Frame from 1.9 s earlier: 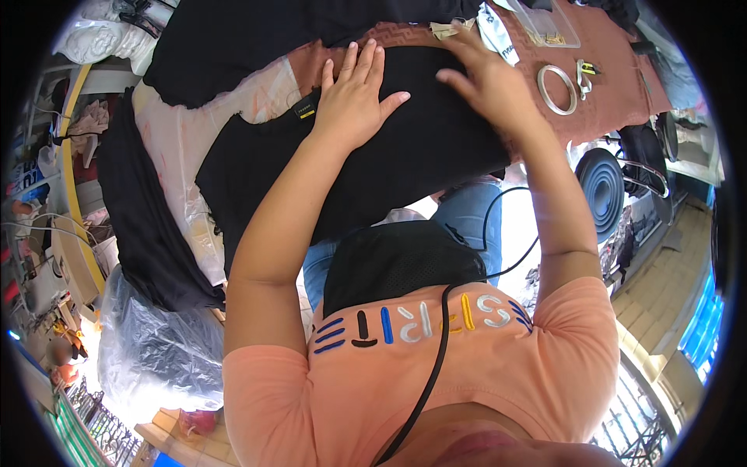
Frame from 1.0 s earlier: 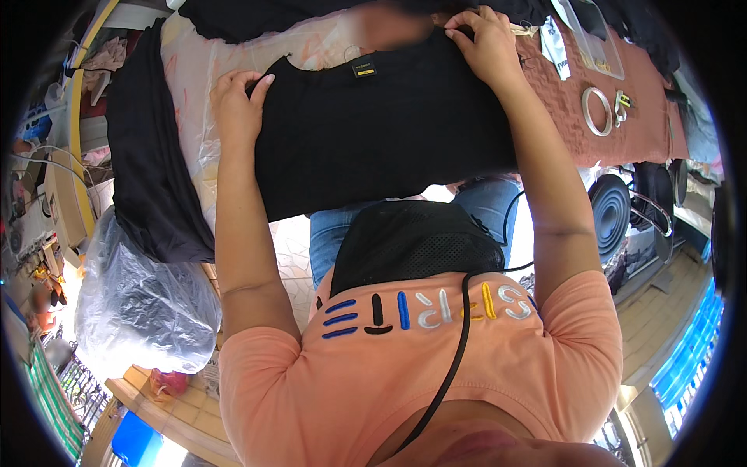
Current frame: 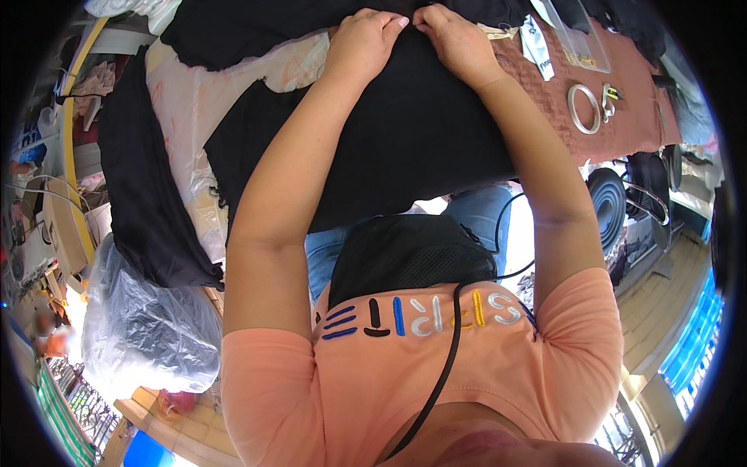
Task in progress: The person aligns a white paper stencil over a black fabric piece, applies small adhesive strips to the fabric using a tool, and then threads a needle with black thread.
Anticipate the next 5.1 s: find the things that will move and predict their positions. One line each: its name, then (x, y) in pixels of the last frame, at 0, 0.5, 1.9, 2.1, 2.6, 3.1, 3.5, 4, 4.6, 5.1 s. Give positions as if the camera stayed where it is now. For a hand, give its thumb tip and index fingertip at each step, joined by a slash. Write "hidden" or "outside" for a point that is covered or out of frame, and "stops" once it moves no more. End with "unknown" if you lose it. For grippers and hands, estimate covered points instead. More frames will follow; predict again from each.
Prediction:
black shirt with yellow neck label: (379, 134) (400, 130) (394, 176) (394, 176) (394, 176) (394, 176) (365, 145) (364, 144) (346, 122) (346, 122)
white paper stencil: hidden hidden (506, 88) (420, 141) (410, 135) (425, 134) (425, 125) (425, 131) (422, 127) (419, 123)
left hand: (406, 26)/(397, 21) (409, 26)/(406, 23) (334, 79)/(332, 58) (374, 156)/(361, 118) (429, 220)/(429, 174) (428, 219)/(428, 170) (241, 107)/(222, 104) (231, 91)/(220, 88) (434, 219)/(429, 166) (430, 215)/(425, 164)
right hand: (431, 24)/(429, 21) (467, 50)/(477, 42) (519, 174)/(521, 147) (450, 210)/(450, 174) (426, 122)/(433, 95) (447, 111)/(453, 80) (440, 119)/(442, 90) (439, 118)/(438, 89) (437, 115)/(434, 85) (433, 108)/(431, 79)

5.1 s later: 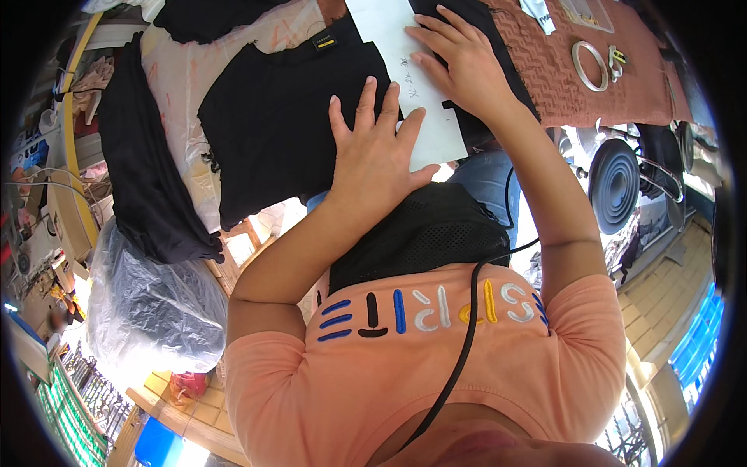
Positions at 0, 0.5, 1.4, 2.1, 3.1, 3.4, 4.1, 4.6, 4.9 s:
white paper stencil: (409, 72) (399, 70) (392, 63) (395, 57) (392, 66) stops
right hand: (423, 57)/(418, 29) (414, 52)/(408, 21) (412, 53)/(403, 24) (415, 45)/(404, 15) (403, 56)/(401, 25) (404, 55)/(399, 24) stops

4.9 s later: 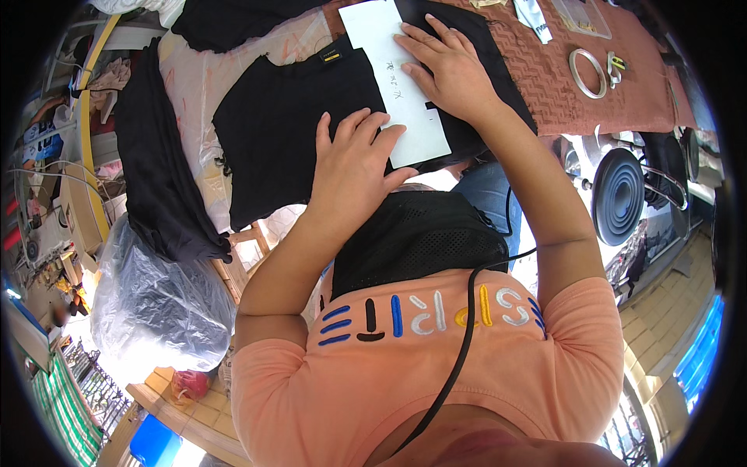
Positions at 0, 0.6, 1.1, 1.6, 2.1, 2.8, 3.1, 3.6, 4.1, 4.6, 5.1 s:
white paper stencil: (393, 79) (400, 83) (410, 77) (410, 82) (412, 83) (411, 83) (412, 85) (409, 82) (399, 84) (395, 85) (392, 82)
left hand: (404, 168)/(397, 128) (410, 104)/(391, 36) (407, 102)/(385, 33) (404, 100)/(397, 37) (402, 101)/(396, 38) (400, 109)/(396, 37) (399, 111)/(395, 36) (399, 110)/(397, 38) (387, 123)/(393, 46) (386, 128)/(387, 49) (386, 126)/(387, 48)
right hand: (408, 65)/(398, 35) (409, 65)/(400, 36) (460, 72)/(456, 39) (448, 158)/(444, 147) (448, 156)/(440, 145) (447, 156)/(443, 151) (447, 156)/(444, 152) (449, 161)/(443, 157) (587, 18)/(587, 12) (563, 30)/(565, 19) (566, 12)/(563, 12)

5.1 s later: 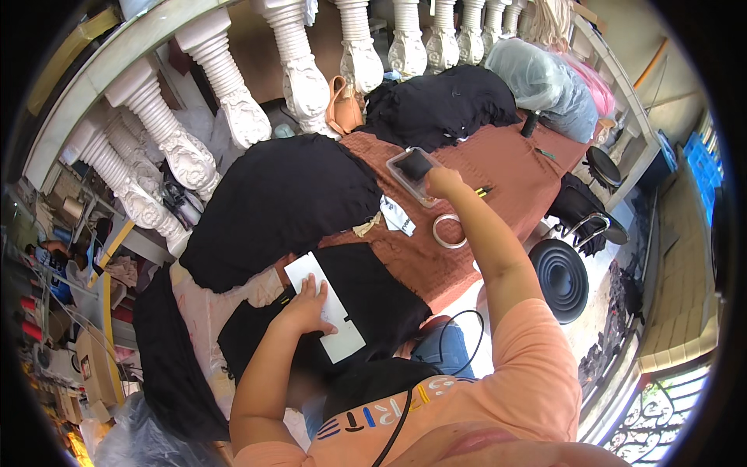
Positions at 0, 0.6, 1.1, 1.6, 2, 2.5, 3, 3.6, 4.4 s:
white paper stencil: (329, 307) (332, 302) (340, 295) (339, 291) (338, 292) stops
left hand: (333, 338)/(321, 284) (335, 333)/(324, 279) (340, 326)/(328, 271) (342, 322)/(328, 268) unknown
right hand: (430, 188)/(430, 187) (376, 250)/(377, 247) (356, 302)/(358, 298) (358, 297)/(357, 294) (358, 296)/(356, 292) (355, 302)/(356, 298) (362, 299)/(363, 299) (375, 333)/(374, 332) (368, 356)/(368, 351)

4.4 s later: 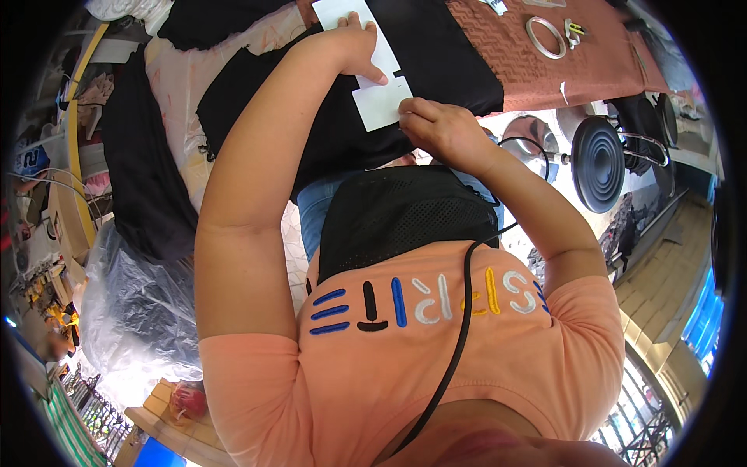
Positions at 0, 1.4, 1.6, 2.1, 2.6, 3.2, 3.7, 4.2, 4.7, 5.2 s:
right hand: (411, 134)/(413, 128) (420, 76)/(419, 68) (413, 69)/(411, 60) (410, 73)/(413, 67) (414, 58)/(413, 55) (408, 69)/(412, 63) (411, 67)/(412, 61) (415, 67)/(414, 62) stops

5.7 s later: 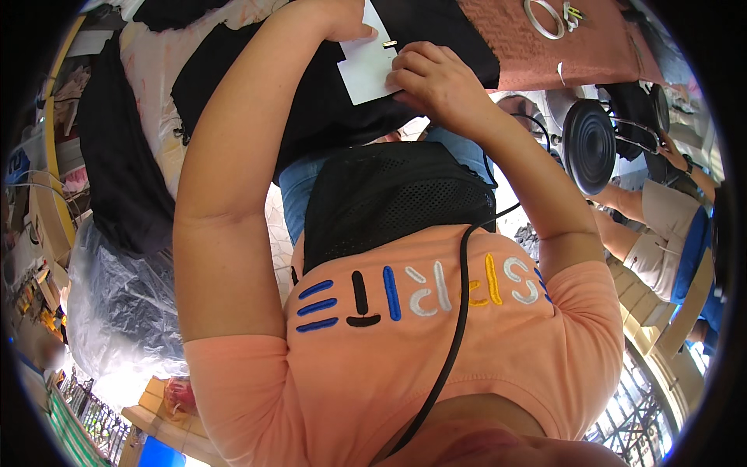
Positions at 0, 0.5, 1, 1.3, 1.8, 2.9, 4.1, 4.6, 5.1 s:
white paper stencil: (371, 37) (282, 29) (144, 39) (152, 17) (152, 44) stops
short white tape strip: (560, 71) (560, 71) (560, 71) (560, 71) (560, 71) (552, 67) (397, 58) (391, 51) (389, 52)
left hand: (367, 34)/outside (271, 44)/(291, 35) (146, 67)/(131, 72) (168, 45)/(153, 32) (368, 420)/(378, 426) (436, 343)/(486, 268) (392, 44)/(385, 44) (387, 39)/(380, 34) (379, 34)/(379, 32)
right hand: (400, 96)/(397, 84) (370, 101)/(352, 85) (452, 71)/(454, 52) (450, 247)/(435, 206) (458, 327)/(447, 313) (561, 72)/(550, 79) (417, 83)/(408, 69) (400, 69)/(405, 59) (395, 68)/(403, 59)

